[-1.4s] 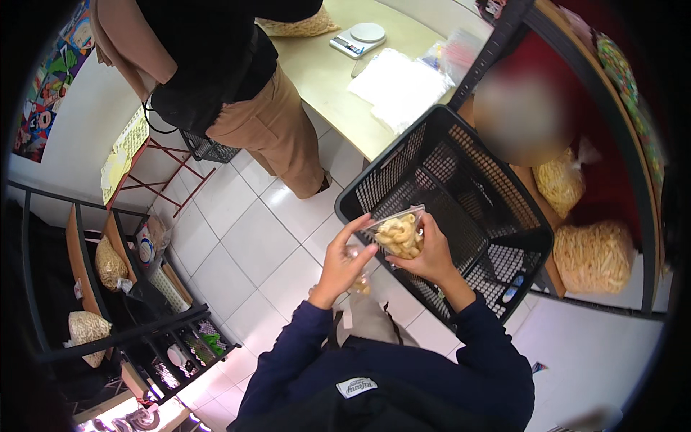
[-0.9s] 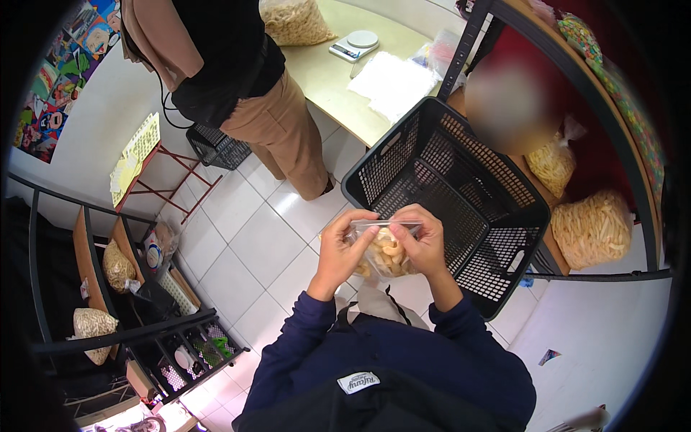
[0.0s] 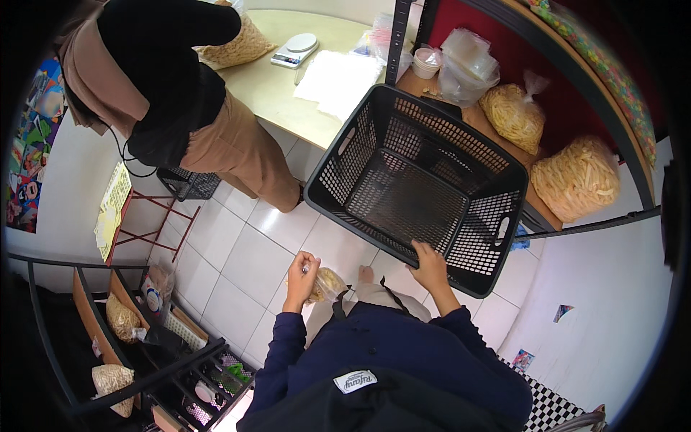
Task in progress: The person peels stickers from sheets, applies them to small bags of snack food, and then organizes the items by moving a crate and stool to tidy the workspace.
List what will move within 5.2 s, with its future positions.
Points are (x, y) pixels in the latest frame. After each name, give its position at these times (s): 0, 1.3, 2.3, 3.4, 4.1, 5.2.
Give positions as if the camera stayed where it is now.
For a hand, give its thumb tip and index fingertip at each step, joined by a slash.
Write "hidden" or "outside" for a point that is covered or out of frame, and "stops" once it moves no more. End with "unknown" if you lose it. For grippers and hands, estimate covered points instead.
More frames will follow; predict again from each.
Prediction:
small clear zip bag of snacks: (328, 284) (310, 320) (360, 330) (364, 302) (321, 347) (235, 304)
small clear zip bag of snacks: (313, 295) (291, 331) (343, 342) (350, 314) (313, 359) hidden
black perforated plastic crate: (416, 192) (429, 207) (441, 228) (442, 251) (404, 219) (359, 218)
brown woven-pattern plastic stool: hidden (365, 254) (365, 254) (347, 251) (301, 300) (206, 264)
left hand: (317, 259)/(314, 261) (297, 297)/(296, 292) (349, 310)/(342, 306) (336, 283)/(345, 288) (296, 331)/(305, 337) (224, 290)/(212, 292)
right hand: (410, 266)/(414, 245) (429, 273)/(428, 260) (478, 288)/(478, 283) (447, 276)/(450, 273) (403, 258)/(407, 253) (238, 259)/(247, 244)

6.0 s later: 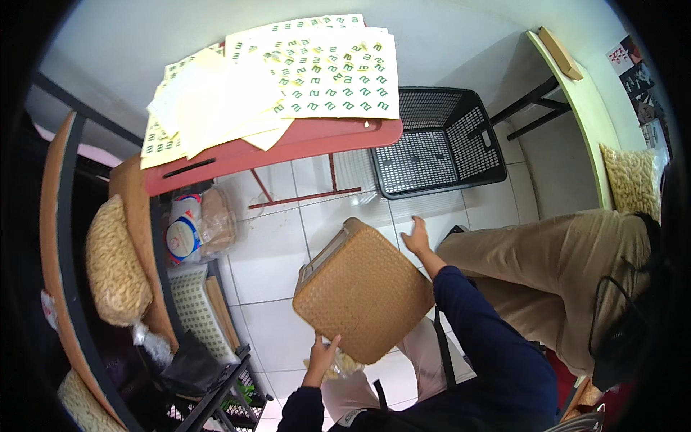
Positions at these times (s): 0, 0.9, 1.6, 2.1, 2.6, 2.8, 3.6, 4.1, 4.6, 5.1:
small clear zip bag of snacks: (345, 366) (338, 355) (389, 311) (398, 290) (304, 311) (296, 315) (305, 311) (413, 290) (487, 278) (481, 267)
small clear zip bag of snacks: hidden (318, 359) hidden hidden (276, 334) (273, 345) (289, 330) (355, 298) (439, 281) (434, 265)
black perforated plastic crate: (435, 140) (447, 126) (549, 94) (571, 72) (609, 88) (610, 93) hidden hidden (604, 86) (536, 97)
brown woven-pattern plastic stool: (362, 292) (381, 270) (427, 236) (447, 191) (472, 108) stops
left hand: (339, 338)/(320, 326) (343, 330)/(334, 323) (388, 276)/(374, 275) (414, 258)/(397, 239) (287, 287)/(272, 284) (270, 299)/(266, 297) (281, 285)/(280, 283) (422, 223)/(392, 177) (513, 193)/(466, 209) (490, 223)/(469, 241)
right hand: (402, 232)/(414, 216) (502, 142)/(509, 145) (647, 163)/(644, 160) unknown

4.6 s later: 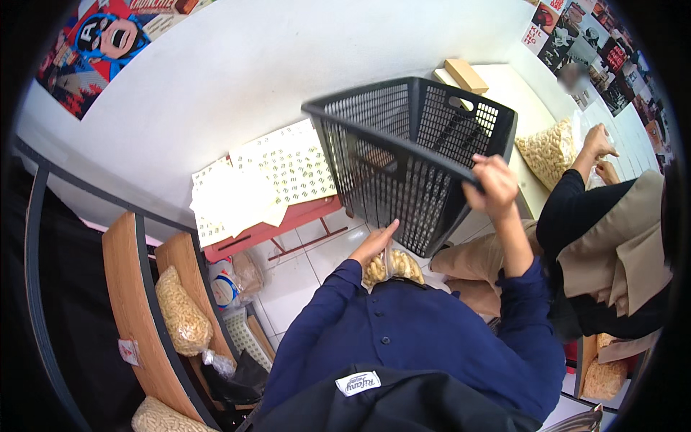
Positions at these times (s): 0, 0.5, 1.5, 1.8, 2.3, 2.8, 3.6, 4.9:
small clear zip bag of snacks: (403, 266) (408, 261) (360, 252) (375, 261) (345, 256) (369, 265) (382, 247) (316, 259)
small clear zip bag of snacks: (374, 272) (378, 266) (332, 263) (344, 268) hidden hidden hidden (299, 268)
black perforated plastic crate: (408, 162) (409, 164) (409, 176) (408, 172) (408, 173) (399, 165) (407, 165) (421, 159)
left hand: (396, 220)/(387, 232) (405, 235)/(401, 248) (341, 219)/(342, 235) (357, 226)/(356, 246) (343, 226)/(338, 222) (389, 239)/(380, 239) (395, 215)/(384, 214) (307, 227)/(304, 221)
right hand: (475, 173)/(480, 170) (446, 206)/(458, 200) (461, 264)/(473, 258) (468, 258)/(469, 241) (471, 255)/(478, 217) (486, 209)/(491, 191) (478, 207)/(501, 203) (461, 223)/(476, 218)

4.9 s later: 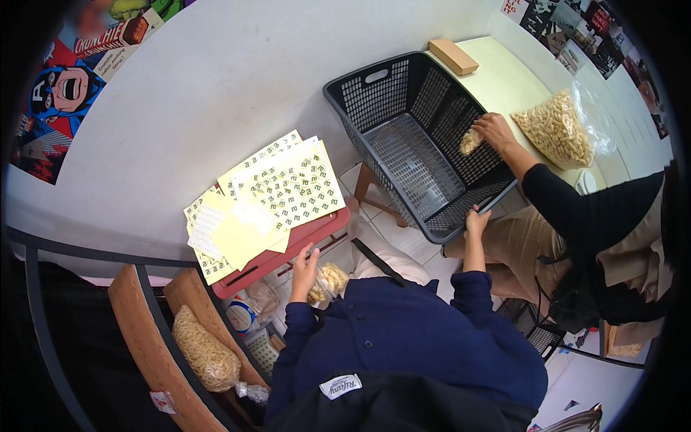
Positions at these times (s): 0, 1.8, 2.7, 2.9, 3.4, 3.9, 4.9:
small clear zip bag of snacks: (331, 280) (316, 293) (332, 287) (323, 286) (317, 201) (298, 202) (271, 207)
small clear zip bag of snacks: (316, 293) (303, 303) (319, 303) (314, 303) (308, 230) (303, 246) (267, 241)
left hand: (317, 249)/(312, 242) (298, 267)/(299, 265) (316, 263)/(314, 259) (298, 266)/(300, 262) (276, 201)/(292, 190) (266, 221)/(275, 217) (255, 231)/(252, 229)
right hand: (471, 212)/(486, 205) (473, 204)/(498, 196) (475, 208)/(500, 198) (477, 207)/(500, 197) (431, 183)/(445, 156) (328, 231)/(307, 207) (303, 206)/(309, 201)

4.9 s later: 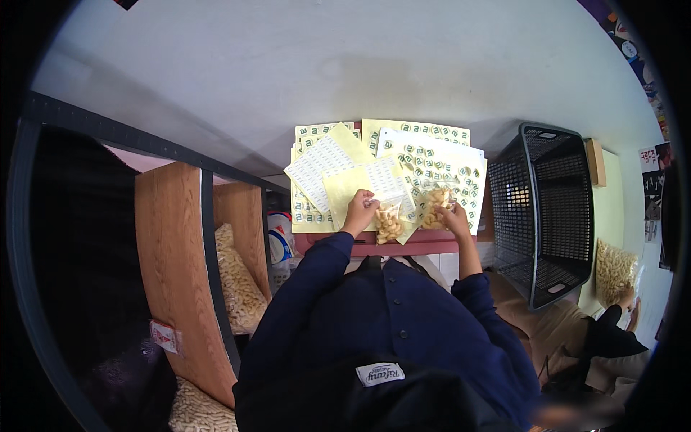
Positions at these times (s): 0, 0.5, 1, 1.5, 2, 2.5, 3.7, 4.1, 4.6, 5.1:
small clear zip bag of snacks: (435, 207) (431, 207) (424, 225) (422, 230) (438, 244) stops
yellow sheet of small white stickers: (326, 167) (326, 167) (326, 167) (325, 166) (323, 163) (363, 149) (453, 156) (446, 203) (444, 186) (430, 184)
left hand: (377, 201)/(371, 195) (398, 212)/(381, 191) (403, 215)/(398, 210) (306, 184)/(290, 182) (284, 165)/(282, 162) (349, 201)/(343, 191) (432, 181)/(427, 152) (414, 181)/(411, 159) (416, 180)/(417, 165) (398, 181)/(402, 166)
right hand: (437, 207)/(441, 203) (424, 211)/(423, 200) (416, 209)/(413, 204) (423, 224)/(433, 218) (443, 213)/(453, 206) (401, 204)/(404, 183) (445, 168)/(447, 150) (442, 188)/(447, 169) (445, 179)/(454, 164) (428, 179)/(435, 169)

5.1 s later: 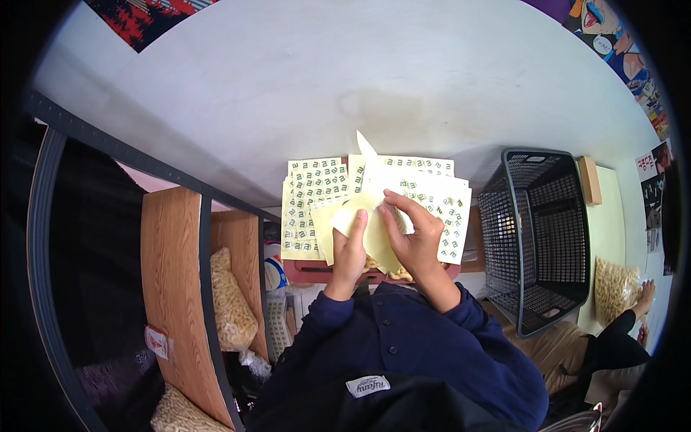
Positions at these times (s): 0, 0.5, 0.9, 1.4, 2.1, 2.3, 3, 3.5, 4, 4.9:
small clear zip bag of snacks: (399, 274) (399, 274) (404, 258) (401, 256) (339, 261) (373, 251) (432, 233) (434, 229) (439, 228) (376, 262)
small clear zip bag of snacks: (370, 254) (370, 254) (370, 254) (354, 243) (321, 239) (356, 226) (340, 242) stops
yellow sheet of small white stickers: (373, 211) (308, 190) (315, 218) (309, 218) stops
left hand: (359, 210)/(367, 197) (274, 209)/(277, 202) (295, 222)/(271, 215) (362, 241)/(339, 229) (340, 253)/(327, 232) (379, 238)/(370, 217) (423, 215)/(426, 202) (429, 217)/(431, 201) (427, 221)/(431, 204) (380, 267)/(374, 251)
right hand: (386, 208)/(391, 198) (445, 212)/(479, 193) (403, 267)/(440, 239) (402, 267)/(434, 236) (366, 221)/(392, 197) (390, 211)/(423, 174) (454, 213)/(455, 210) (427, 216)/(429, 211) (420, 219)/(429, 215) (368, 257)/(392, 246)

